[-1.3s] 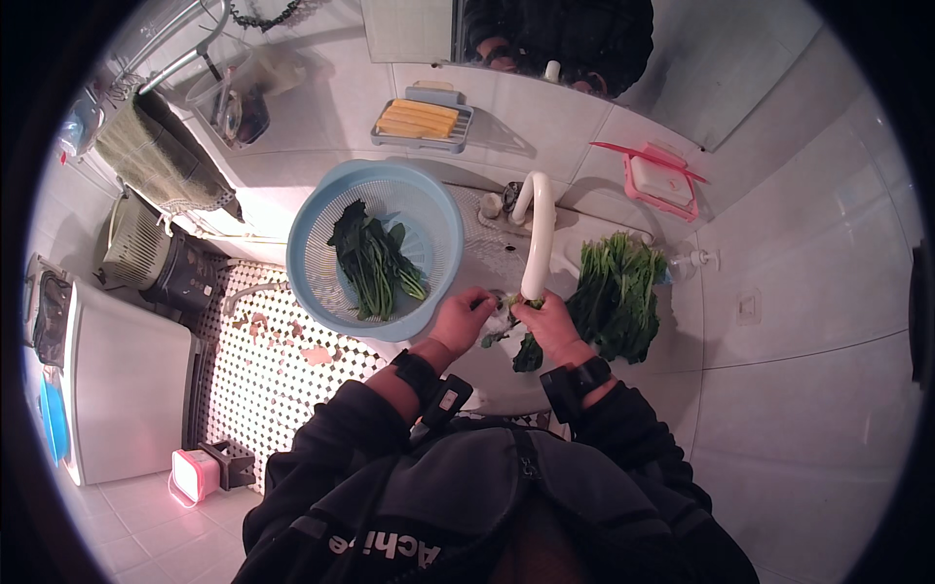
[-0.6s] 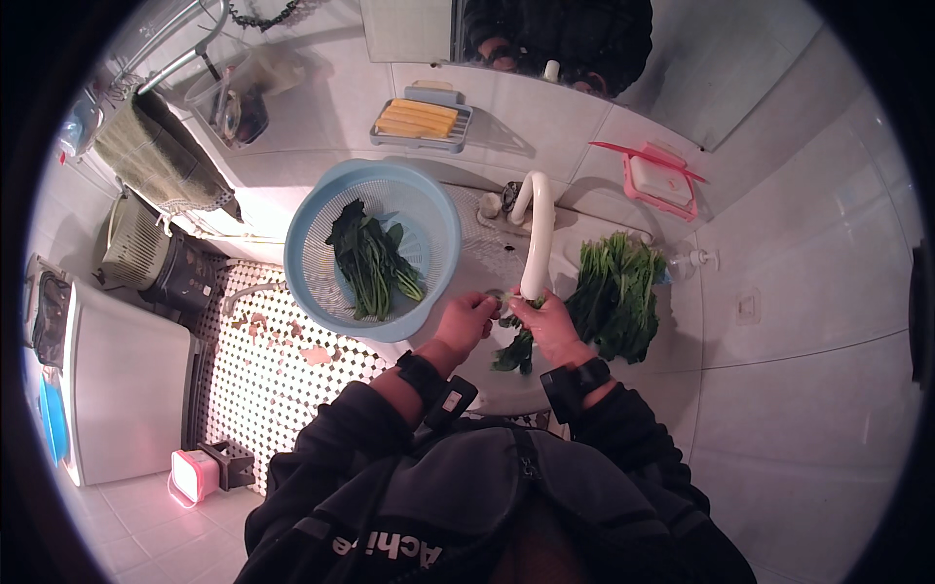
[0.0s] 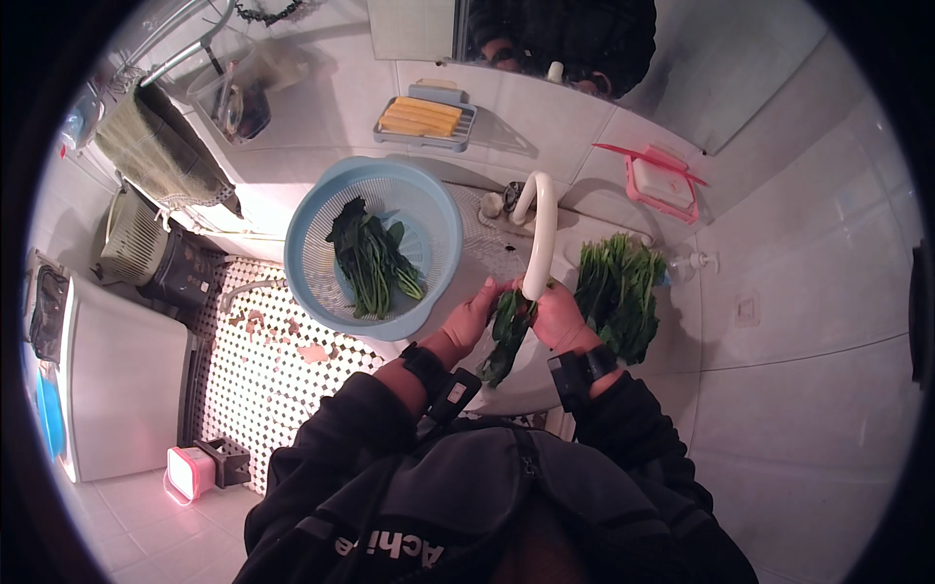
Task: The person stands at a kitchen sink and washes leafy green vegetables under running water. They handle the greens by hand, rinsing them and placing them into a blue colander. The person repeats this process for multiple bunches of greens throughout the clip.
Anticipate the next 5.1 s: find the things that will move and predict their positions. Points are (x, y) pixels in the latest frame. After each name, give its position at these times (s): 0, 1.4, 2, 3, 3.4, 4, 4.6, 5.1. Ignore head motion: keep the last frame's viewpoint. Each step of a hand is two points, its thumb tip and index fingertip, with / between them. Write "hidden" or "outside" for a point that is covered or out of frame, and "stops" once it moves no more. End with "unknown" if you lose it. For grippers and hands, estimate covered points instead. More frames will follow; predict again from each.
small bunch of leafy greens: (507, 328) (525, 317) (625, 301) hidden hidden hidden hidden hidden
bunch of long-stemmed leafy greens: (365, 263) (365, 263) (365, 263) (365, 263) (365, 263) (365, 241) (380, 251) (383, 254)
left hand: (500, 294)/(513, 287) (518, 342)/(514, 336) (602, 342)/(605, 316) (434, 287)/(446, 286) (366, 259)/(381, 255) (359, 248)/(372, 252) (389, 272)/(366, 225) (392, 266)/(394, 227)
right hand: (524, 285)/(518, 283) (553, 259)/(552, 272) (649, 243)/(644, 244) (460, 297)/(454, 299) (391, 316)/(388, 313) (383, 325)/(383, 310) (396, 241)/(397, 236) (393, 246)/(402, 223)

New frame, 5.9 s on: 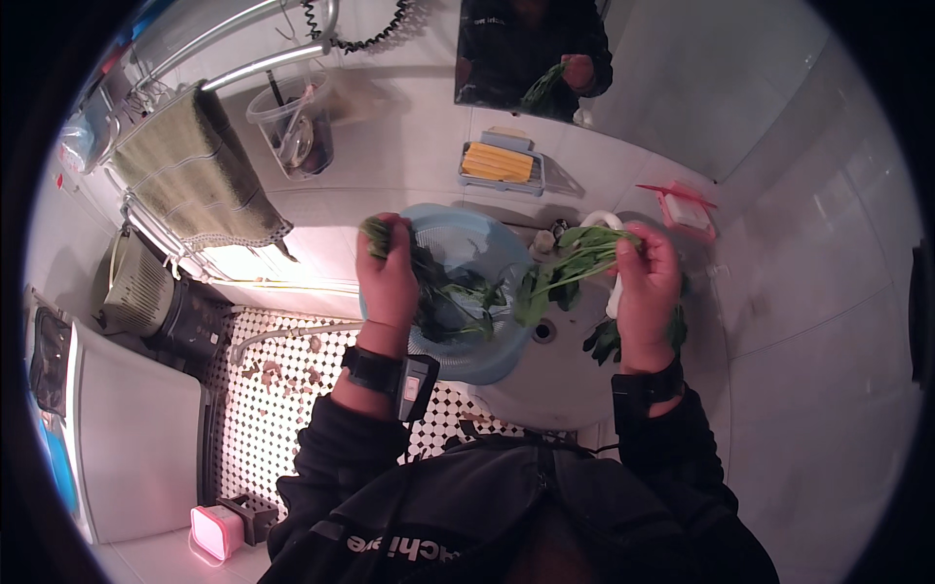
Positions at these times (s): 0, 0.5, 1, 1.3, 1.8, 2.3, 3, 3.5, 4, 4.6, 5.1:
bunch of long-stemmed leafy greens: (416, 270) (424, 241) (492, 307) (567, 351) (578, 353) (566, 360) (561, 365) stops
left hand: (399, 228)/(397, 220) (376, 197)/(402, 193) (502, 261)/(512, 277) (581, 336)/(582, 325) (588, 331)/(587, 332) (579, 335)/(578, 336) (563, 350)/(560, 338) (568, 349)/(561, 343) (563, 344)/(559, 337) stops
right hand: (623, 243)/(632, 228) (589, 336)/(592, 312) (544, 341)/(543, 325) (595, 336)/(592, 326) (595, 310)/(594, 311) (585, 316)/(581, 322) (582, 339)/(578, 336) stops

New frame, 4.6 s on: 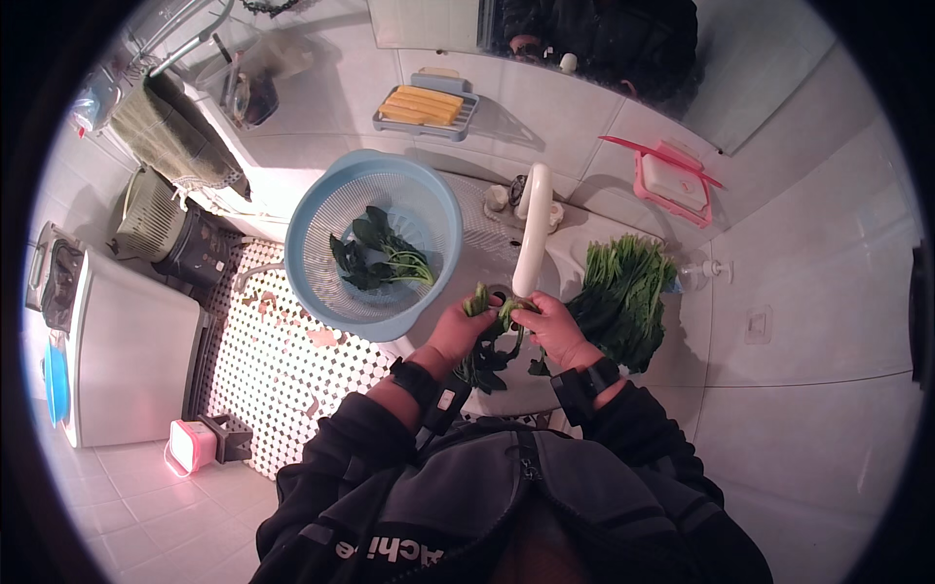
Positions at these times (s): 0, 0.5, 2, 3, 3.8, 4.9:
bunch of long-stemmed leafy greens: (488, 336) (483, 335) (491, 337) (498, 335) (502, 336) (509, 324)
left hand: (495, 313)/(499, 303) (494, 312)/(496, 310) (504, 314)/(505, 310) (500, 309)/(501, 310) (506, 305)/(507, 304) (515, 321)/(512, 315)
right hand: (514, 311)/(513, 309) (515, 306)/(514, 305) (510, 307)/(513, 303) (516, 302)/(521, 298) (515, 296)/(511, 296) (518, 290)/(519, 303)

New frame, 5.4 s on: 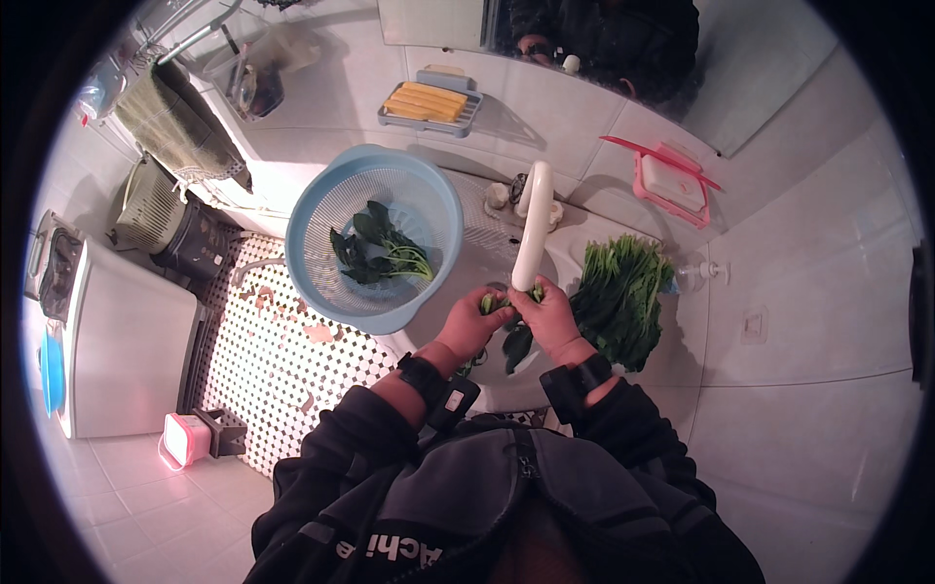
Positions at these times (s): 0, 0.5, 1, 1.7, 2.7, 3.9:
left hand: (510, 311)/(505, 301) (509, 307)/(500, 301) (502, 309)/(495, 303) (482, 296)/(484, 293) (495, 302)/(492, 303) (496, 308)/(494, 308)
right hand: (524, 281)/(517, 287) (519, 291)/(519, 292) (517, 304)/(520, 294) (522, 300)/(511, 298) (508, 302)/(513, 300) (516, 297)/(520, 293)

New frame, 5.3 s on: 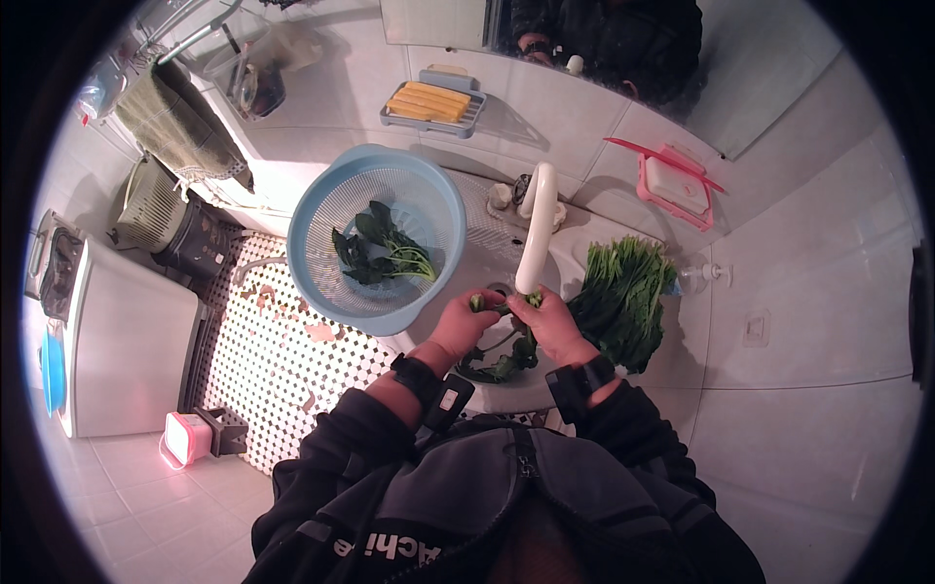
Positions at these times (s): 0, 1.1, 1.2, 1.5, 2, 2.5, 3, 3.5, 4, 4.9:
bunch of long-stemmed leafy greens: (514, 336) (519, 333) (515, 333) (513, 325) (513, 342) (522, 337) (567, 320) (559, 340) (567, 348) (521, 332)
left hand: (499, 313)/(502, 301) (500, 324)/(509, 304) (502, 331)/(513, 311) (485, 328)/(487, 309) (505, 329)/(502, 290) (515, 314)/(511, 310) (484, 289)/(485, 292) (522, 361)/(517, 343) (520, 373)/(517, 364) (503, 328)/(504, 306)
right hand: (509, 299)/(514, 301) (535, 283)/(526, 289) (528, 282)/(519, 286) (517, 285)/(509, 280) (500, 304)/(499, 304) (525, 289)/(522, 296) (565, 267)/(565, 273) (560, 310)/(564, 312) (574, 317)/(574, 320) (510, 306)/(510, 301)

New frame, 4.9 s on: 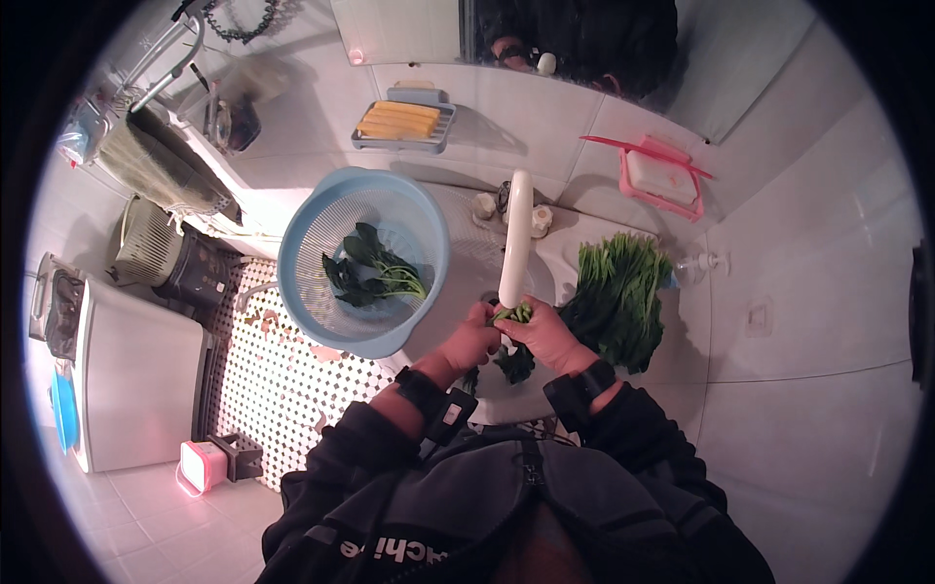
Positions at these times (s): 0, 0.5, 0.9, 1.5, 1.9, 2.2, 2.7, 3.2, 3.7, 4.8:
bunch of long-stemmed leafy greens: (516, 342) (520, 344) (525, 340) (515, 343) (517, 343) (514, 345) (520, 347) (519, 348) (531, 353) (524, 350)
left hand: (498, 339)/(497, 317) (493, 321)/(492, 313) (476, 307)/(475, 303) (509, 330)/(503, 326) (499, 319)/(500, 322) (492, 315)/(497, 322) (488, 319)/(491, 328) (481, 316)/(484, 326) (463, 307)/(463, 321) (494, 317)/(496, 321)
right hand: (502, 317)/(502, 311) (508, 317)/(513, 305) (515, 317)/(514, 311) (514, 306)/(512, 309) (517, 304)/(520, 309) (505, 321)/(507, 311) (512, 317)/(513, 312) (506, 325)/(507, 314) (516, 328)/(507, 319) (511, 311)/(514, 309)

